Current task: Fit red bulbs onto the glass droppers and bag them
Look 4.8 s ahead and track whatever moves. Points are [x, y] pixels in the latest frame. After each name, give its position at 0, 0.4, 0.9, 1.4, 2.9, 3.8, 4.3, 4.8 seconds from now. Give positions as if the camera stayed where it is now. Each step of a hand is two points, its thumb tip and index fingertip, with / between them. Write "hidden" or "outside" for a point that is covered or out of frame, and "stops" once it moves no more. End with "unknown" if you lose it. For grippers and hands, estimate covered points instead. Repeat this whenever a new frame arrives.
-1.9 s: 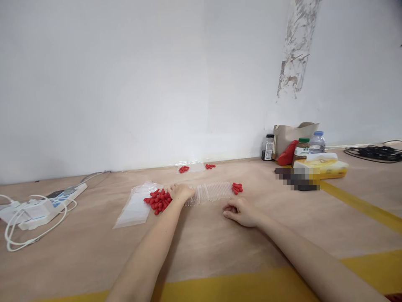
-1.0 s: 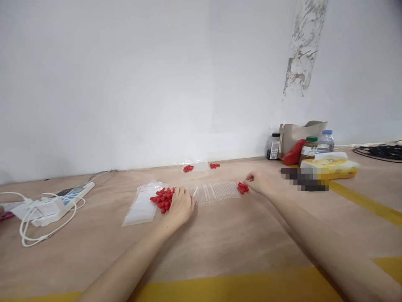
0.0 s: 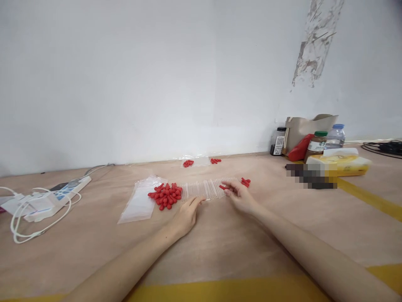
red rubber bulb: [223, 187] [217, 201] [217, 203] [217, 205] [223, 205] [222, 200] [224, 178] [234, 173]
clear glass dropper tube: [202, 200] [204, 202] [206, 203] [206, 206] [209, 207] [208, 203] [219, 193] [238, 186]
left hand: [196, 207]/[207, 202] [201, 204]/[205, 203] [201, 206]/[209, 203] [203, 208]/[211, 206] [201, 209]/[204, 209] [202, 207]/[203, 209] [207, 207]/[209, 205] [205, 209]/[207, 209]
right hand: [226, 190]/[222, 185] [218, 205]/[214, 204] [216, 206]/[211, 204] [216, 207]/[211, 207] [218, 208]/[219, 208] [216, 204]/[216, 199] [219, 187]/[217, 185] [235, 179]/[235, 177]

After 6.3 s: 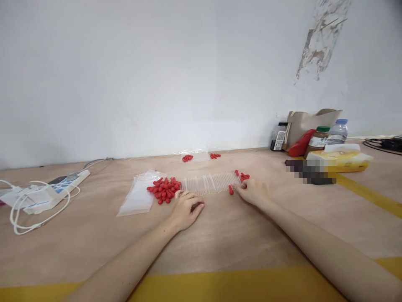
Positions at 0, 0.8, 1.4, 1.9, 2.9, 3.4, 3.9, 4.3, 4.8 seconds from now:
red rubber bulb: [231, 190] [230, 187] [226, 187] [219, 195] [218, 198] [219, 203] [220, 202] [219, 196] [233, 166]
clear glass dropper tube: hidden hidden [202, 193] [207, 195] [208, 197] [209, 200] [209, 201] [209, 197] [228, 182]
left hand: [203, 204]/[205, 205] [214, 177]/[206, 175] [201, 191]/[201, 194] [202, 200]/[207, 198] [202, 203]/[211, 199] [203, 206]/[210, 202] [207, 205]/[212, 203] stops
right hand: [234, 184]/[244, 194] [229, 188]/[234, 191] [226, 190]/[222, 186] [219, 198]/[213, 197] [217, 201]/[213, 202] [217, 207]/[215, 206] [217, 206]/[214, 206] [217, 202]/[212, 201] [231, 171]/[229, 168]

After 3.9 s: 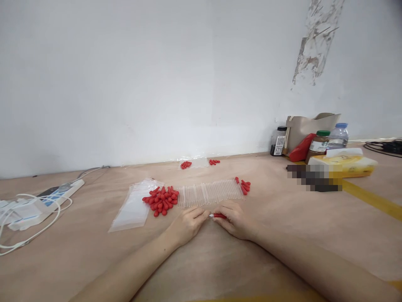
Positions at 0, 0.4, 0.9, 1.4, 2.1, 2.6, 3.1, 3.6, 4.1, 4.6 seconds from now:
red rubber bulb: [219, 216] [218, 209] [233, 176] [236, 173] [237, 179] stops
clear glass dropper tube: [207, 216] [207, 212] [228, 194] [240, 188] [242, 191] stops
red rubber bulb: hidden hidden hidden hidden hidden [244, 185] [223, 189] [214, 205] [217, 207] [218, 210]
clear glass dropper tube: hidden hidden hidden hidden hidden hidden [201, 205] [203, 206] [205, 206] [207, 211]
left hand: [206, 218]/[211, 215] [207, 217]/[211, 210] [208, 219]/[209, 213] [205, 217]/[208, 217] [201, 195]/[198, 197] [207, 186]/[201, 188] [197, 205]/[197, 207] [197, 209]/[203, 205] [197, 212]/[205, 206] [198, 215]/[209, 209]
right hand: [216, 219]/[214, 218] [217, 214]/[212, 213] [231, 180]/[229, 176] [235, 178]/[234, 175] [241, 180]/[245, 182] [242, 179]/[244, 183] [222, 191]/[221, 190] [215, 208]/[211, 207] [215, 210]/[211, 209] [218, 212]/[214, 213]

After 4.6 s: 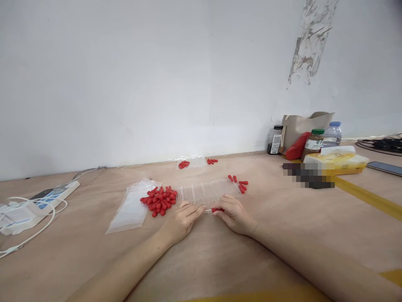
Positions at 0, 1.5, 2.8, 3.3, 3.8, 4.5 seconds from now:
red rubber bulb: [217, 210] [238, 165] [233, 176] stops
clear glass dropper tube: [205, 211] [241, 181] hidden hidden hidden hidden
red rubber bulb: [244, 183] [244, 183] [247, 181] [240, 175] [210, 202] [211, 207]
clear glass dropper tube: hidden hidden hidden [198, 188] [198, 207] [200, 208]
left hand: [196, 214]/[208, 209] [203, 215]/[206, 210] [195, 187]/[190, 189] [195, 190]/[195, 193] [194, 207]/[199, 206] [197, 211]/[201, 208]
right hand: [216, 212]/[212, 212] [236, 170]/[235, 169] [243, 181]/[245, 185] [239, 177]/[240, 177] [213, 205]/[207, 204] [210, 211]/[205, 209]

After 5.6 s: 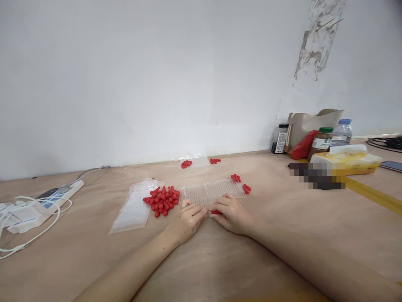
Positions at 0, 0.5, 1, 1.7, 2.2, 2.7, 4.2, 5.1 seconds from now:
red rubber bulb: [216, 212] [222, 198] [242, 169] [237, 176] stops
clear glass dropper tube: [205, 212] [208, 208] [246, 182] [242, 188] [242, 188] hidden hidden hidden
red rubber bulb: [245, 190] [245, 190] [245, 190] [245, 190] [245, 190] [247, 188] [220, 212] [220, 216]
left hand: [205, 215]/[210, 213] [203, 215]/[204, 216] [207, 221]/[211, 218] [207, 222]/[211, 218] [196, 198]/[195, 201] [209, 185]/[203, 186] [204, 216]/[210, 212] [207, 220]/[213, 215]
right hand: [213, 214]/[207, 212] [216, 205]/[215, 197] [240, 173]/[242, 169] [245, 181]/[249, 184] [247, 185]/[252, 192] [244, 180]/[247, 186] [218, 214]/[214, 213] [218, 219]/[212, 217]

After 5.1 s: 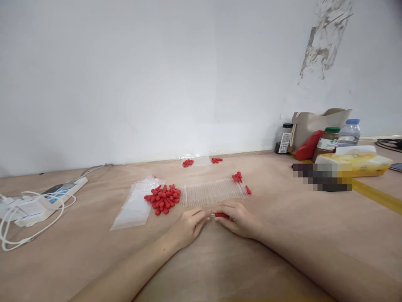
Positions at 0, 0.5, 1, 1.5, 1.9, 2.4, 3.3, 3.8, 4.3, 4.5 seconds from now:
red rubber bulb: [220, 215] [221, 212] [227, 188] [239, 167] [242, 177] stops
clear glass dropper tube: [209, 216] [209, 215] [217, 206] [243, 184] [247, 189] stops
red rubber bulb: [248, 190] [248, 190] [248, 190] [248, 190] [248, 190] [248, 190] [254, 190] [233, 183] [216, 205] [216, 206]
clear glass dropper tube: hidden hidden hidden hidden hidden hidden [193, 185] [202, 203] [203, 205] [204, 206]
left hand: [208, 219]/[214, 214] [209, 218]/[214, 212] [211, 226]/[215, 218] [209, 222]/[214, 220] [209, 222]/[214, 221] [199, 205]/[198, 207] [192, 186]/[188, 186] [198, 206]/[203, 205] [199, 208]/[204, 206] [201, 209]/[205, 206]
right hand: [219, 218]/[212, 216] [219, 216]/[220, 217] [223, 195]/[223, 188] [239, 174]/[238, 170] [243, 177]/[247, 176] [251, 187]/[255, 194] [253, 186]/[259, 194] [235, 185]/[232, 180] [216, 207]/[211, 207] [215, 209]/[211, 209]

